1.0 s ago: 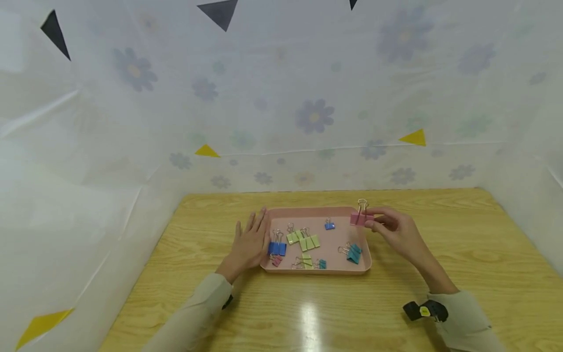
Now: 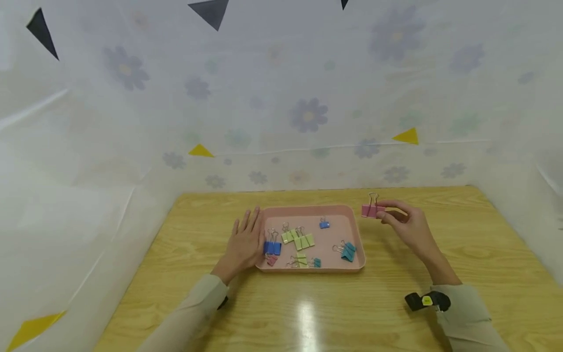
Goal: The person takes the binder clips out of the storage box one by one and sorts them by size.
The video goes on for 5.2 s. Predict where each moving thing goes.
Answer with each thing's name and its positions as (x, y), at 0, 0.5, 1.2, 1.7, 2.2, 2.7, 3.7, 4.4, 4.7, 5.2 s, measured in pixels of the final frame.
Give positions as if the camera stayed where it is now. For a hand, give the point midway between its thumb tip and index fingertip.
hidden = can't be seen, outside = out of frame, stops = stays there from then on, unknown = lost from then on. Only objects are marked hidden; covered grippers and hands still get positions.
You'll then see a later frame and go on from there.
right hand: (382, 209) (388, 209) (389, 211) (386, 211) (387, 214) (388, 213) (371, 221) (349, 245) (348, 251) (340, 251)

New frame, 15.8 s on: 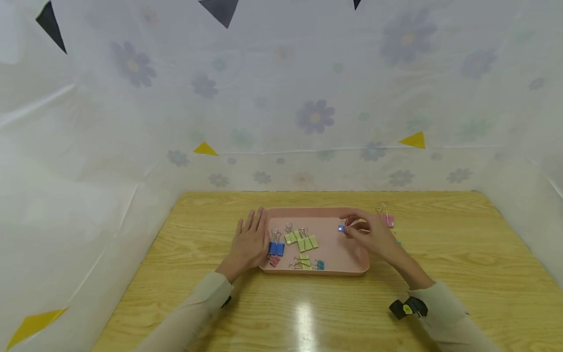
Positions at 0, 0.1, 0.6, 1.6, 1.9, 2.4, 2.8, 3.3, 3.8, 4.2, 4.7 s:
small blue binder clip: (342, 229) (344, 230) (359, 235) (391, 264) (395, 271) (398, 275) stops
right hand: (344, 224) (347, 225) (362, 232) (395, 262) (397, 267) (399, 271) (399, 270) (390, 258) (361, 247) (349, 243) (332, 238)

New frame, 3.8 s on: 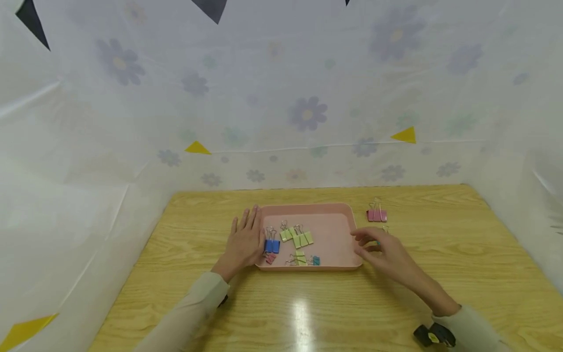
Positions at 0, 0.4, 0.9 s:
right hand: (356, 242) (344, 238) (327, 235)

